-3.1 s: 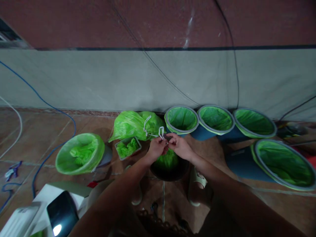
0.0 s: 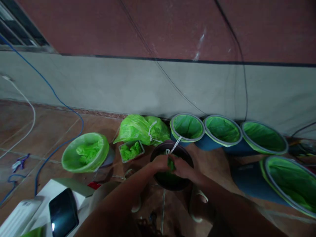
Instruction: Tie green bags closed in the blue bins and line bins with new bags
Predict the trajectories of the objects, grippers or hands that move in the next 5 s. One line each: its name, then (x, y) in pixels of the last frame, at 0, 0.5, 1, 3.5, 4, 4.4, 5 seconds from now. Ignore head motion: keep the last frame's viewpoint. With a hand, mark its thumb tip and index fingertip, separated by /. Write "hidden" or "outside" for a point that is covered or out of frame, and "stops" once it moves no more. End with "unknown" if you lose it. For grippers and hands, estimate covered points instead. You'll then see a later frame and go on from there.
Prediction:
filled green drawstring bag: (170, 171) (172, 164) (175, 163) (136, 121) stops
empty green bin liner: hidden hidden hidden hidden (146, 138) (154, 152) (163, 163)

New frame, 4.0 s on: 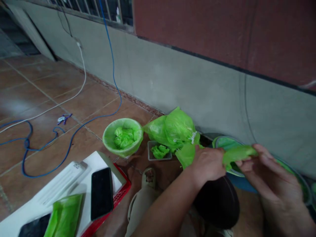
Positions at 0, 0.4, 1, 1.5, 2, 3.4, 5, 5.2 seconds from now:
empty green bin liner: (217, 157) (220, 177) (240, 200) (271, 199) (268, 206) (259, 210) (313, 181) (239, 209)
left hand: (227, 166)/(226, 158) (220, 150)/(222, 154) (203, 141)/(197, 140) (228, 155)/(216, 148) (252, 206)/(247, 191) (242, 179)/(246, 178) (210, 165)/(217, 163) (191, 163)/(194, 159)
right hand: (252, 152)/(248, 146) (223, 188)/(219, 176) (284, 218)/(264, 206) outside outside (296, 209)/(282, 200) outside outside

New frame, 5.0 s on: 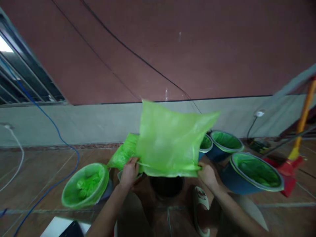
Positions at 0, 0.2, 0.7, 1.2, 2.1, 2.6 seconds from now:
empty green bin liner: (170, 142) (168, 175) (168, 186) (170, 189) (189, 176) (189, 168)
left hand: (134, 161)/(138, 158) (132, 168)/(135, 164) (136, 169)/(138, 172) (148, 169)/(146, 173) (137, 167)/(140, 159) (139, 167)/(144, 159)
right hand: (202, 169)/(197, 165) (201, 186)/(196, 177) (193, 211)/(195, 200) (182, 192)/(184, 197) (243, 200)/(229, 183) (249, 197)/(240, 186)

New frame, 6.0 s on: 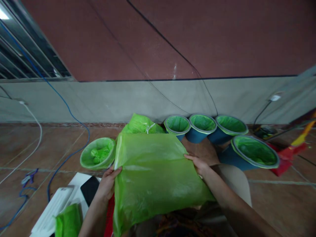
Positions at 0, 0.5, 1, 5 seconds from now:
empty green bin liner: (158, 176) (164, 174) (166, 172) hidden
left hand: (125, 169)/(123, 167) (118, 161)/(111, 146) (119, 159)/(118, 154) unknown
right hand: (182, 156)/(181, 156) (208, 148)/(201, 140) (201, 151)/(201, 153) unknown

